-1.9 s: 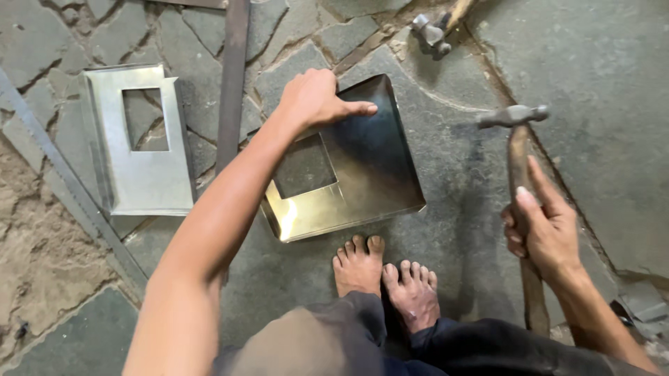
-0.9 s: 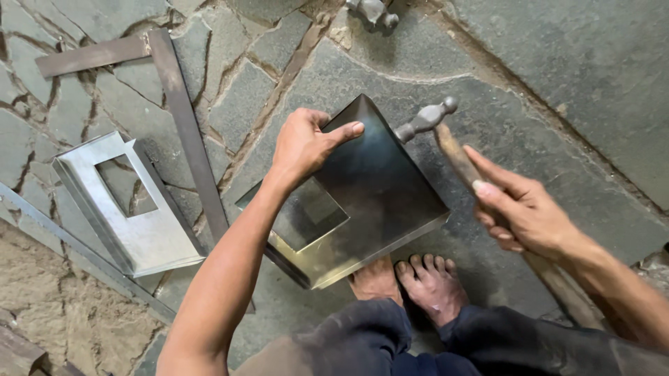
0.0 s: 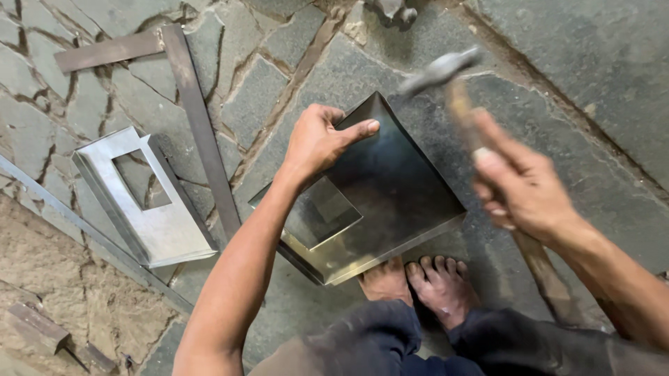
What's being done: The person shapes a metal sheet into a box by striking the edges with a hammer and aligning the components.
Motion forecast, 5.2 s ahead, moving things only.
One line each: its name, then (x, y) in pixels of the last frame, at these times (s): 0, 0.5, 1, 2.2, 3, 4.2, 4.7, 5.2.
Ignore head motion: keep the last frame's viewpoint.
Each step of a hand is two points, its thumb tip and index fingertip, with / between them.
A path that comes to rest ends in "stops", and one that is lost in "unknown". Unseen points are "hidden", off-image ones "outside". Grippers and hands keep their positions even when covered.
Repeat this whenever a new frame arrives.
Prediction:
ball-peen hammer with wooden handle: (486, 162) (470, 163) (539, 161) (511, 192) (517, 154) (528, 171) (492, 200) (481, 174)
blue-tinted metal tray with cutout: (358, 192) (357, 200) (314, 189) (307, 122) (300, 115) (319, 138) (301, 102) (314, 106)
left hand: (372, 131)/(335, 147) (373, 134)/(341, 149) (362, 143)/(315, 132) (367, 195)/(398, 168) (370, 159)/(348, 132) (392, 188)/(364, 188) (373, 130)/(356, 140) (382, 138)/(368, 146)
right hand: (471, 165)/(465, 126) (459, 142)/(449, 102) (529, 145)/(525, 102) (507, 202)/(507, 157) (513, 154)/(512, 109) (525, 172)/(536, 128) (493, 211)/(488, 172) (473, 171)/(470, 128)

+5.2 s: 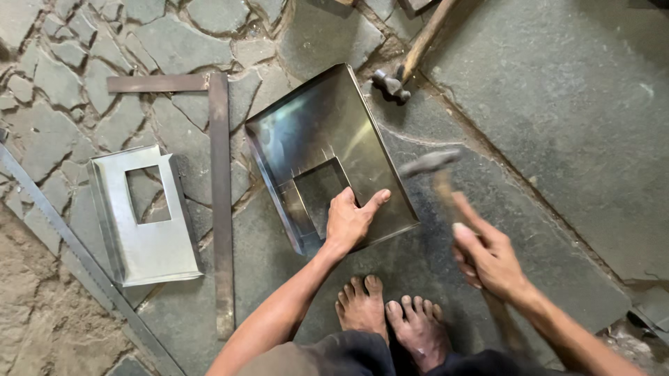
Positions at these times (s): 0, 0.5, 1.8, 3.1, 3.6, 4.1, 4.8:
ball-peen hammer with wooden handle: (467, 235) (453, 209) (491, 226) (462, 194) (459, 202) (508, 225) (508, 225)
blue-tinted metal tray with cutout: (330, 160) (333, 168) (365, 215) (366, 227) (369, 228) (162, 188) (134, 238)
left hand: (386, 194)/(371, 199) (388, 196)/(373, 204) (374, 150)/(339, 133) (379, 160)/(353, 158) (380, 167)/(356, 166) (232, 245)/(228, 252) (126, 264)/(106, 272)
right hand: (461, 231)/(459, 196) (441, 190)/(437, 155) (487, 226)/(483, 193) (450, 192)/(447, 159) (446, 185)/(439, 155) (553, 171)/(572, 143) (375, 311)/(378, 303)

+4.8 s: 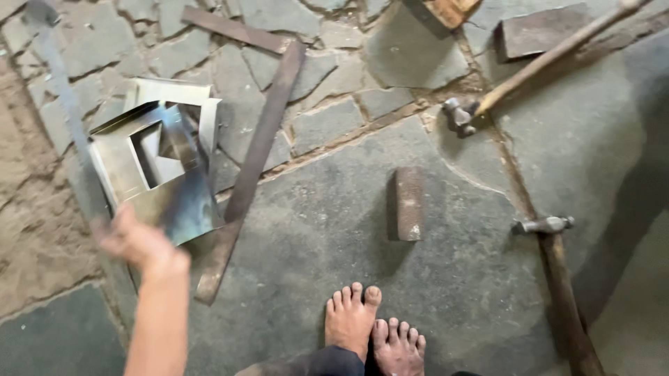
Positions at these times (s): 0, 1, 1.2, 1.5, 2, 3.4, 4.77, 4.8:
ball-peen hammer with wooden handle: (560, 292) (560, 292) (577, 273) (557, 275) (521, 281) (491, 242) (491, 263) (489, 266)
brassy metal tray with cutout: hidden (358, 201) (370, 219) (380, 232) (394, 239) (380, 247) (351, 192) (350, 194)
left hand: (161, 210)/(134, 211) (398, 157)/(359, 146) (408, 167)/(368, 164) (412, 175)/(388, 179) (419, 183)/(392, 189) (412, 188)/(394, 192) (396, 146)/(379, 141) (396, 146)/(380, 141)
right hand: (381, 329)/(385, 322) (439, 242)/(439, 232) (563, 263)/(609, 254) (540, 288)/(556, 274) (523, 283)/(516, 257) (488, 228)/(479, 201) (491, 280)/(501, 244) (487, 282)/(497, 245)

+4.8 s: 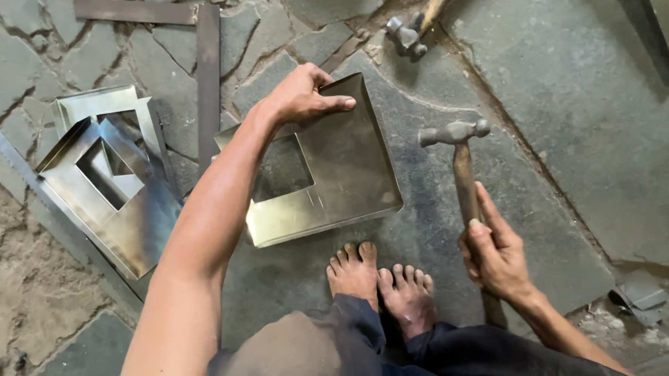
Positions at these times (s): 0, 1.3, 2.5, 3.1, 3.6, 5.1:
ball-peen hammer with wooden handle: (473, 211) (528, 201) (461, 226) (460, 210) (457, 187) (428, 221)
brassy metal tray with cutout: (316, 167) (305, 148) (306, 191) (319, 194) (319, 191) (297, 192)
left hand: (351, 105)/(336, 103) (224, 184)/(230, 184) (363, 132)/(332, 117) (371, 136)/(335, 116) (369, 140)/(336, 141) (354, 143)/(335, 126)
right hand: (473, 227)/(479, 187) (520, 213)/(534, 175) (465, 239)/(461, 206) (454, 223)/(450, 188) (447, 201)/(444, 172) (431, 235)/(418, 192)

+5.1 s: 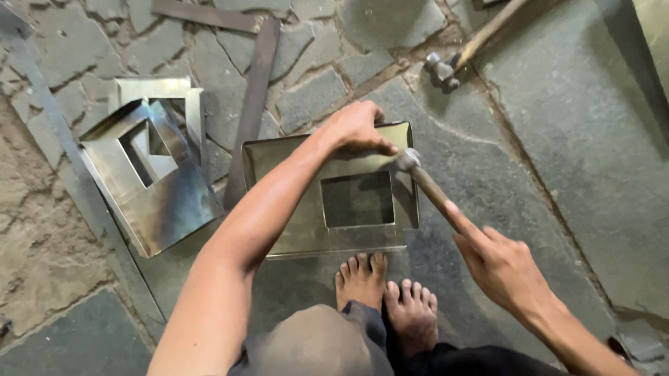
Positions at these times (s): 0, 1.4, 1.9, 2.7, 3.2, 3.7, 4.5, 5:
ball-peen hammer with wooden handle: (465, 230) (481, 275) (476, 243) (489, 255) (474, 263) (483, 240) (460, 217) (460, 202)
brassy metal tray with cutout: (329, 190) (350, 145) (361, 152) (368, 179) (384, 190) (391, 196) (385, 199) (384, 204)
left hand: (392, 151)/(373, 133) (383, 239)/(413, 214) (387, 245)/(417, 223) (405, 138)/(369, 108) (404, 135)/(372, 130) (409, 138)/(390, 138) (406, 147)/(387, 143) (404, 151)/(385, 147)
right hand: (459, 245)/(454, 203) (484, 287)/(486, 256) (471, 244)/(478, 209) (489, 265)/(497, 233) (481, 271)/(482, 239) (482, 237)/(482, 206) (465, 217)/(471, 185) (462, 198)/(463, 167)

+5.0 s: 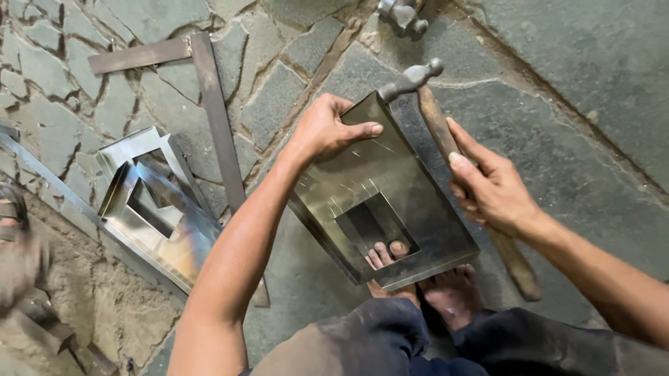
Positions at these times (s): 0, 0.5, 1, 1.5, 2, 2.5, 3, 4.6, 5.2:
ball-peen hammer with wooden handle: (460, 165) (472, 167) (540, 175) (524, 179) (534, 162) (521, 162) (509, 161) (479, 196) hidden
brassy metal tray with cutout: (378, 193) (374, 190) (344, 157) (322, 125) (314, 112) (305, 115) (258, 113) (59, 292) (59, 292)
dark brassy metal tray with cutout: hidden hidden hidden outside outside outside hidden outside (254, 218)
left hand: (378, 130)/(360, 130) (371, 126)/(349, 118) (249, 106)/(253, 120) (335, 206)/(342, 205) (343, 205)/(371, 137) (344, 210)/(369, 132) (328, 200)/(314, 117) (37, 245)/(33, 221) (241, 138)/(242, 120)
right hand: (458, 161)/(453, 122) (462, 161)/(459, 119) (532, 165)/(538, 124) (521, 169)/(533, 131) (532, 151)/(542, 110) (513, 157)/(526, 117) (480, 170)/(486, 135) (366, 175)/(376, 123) unknown

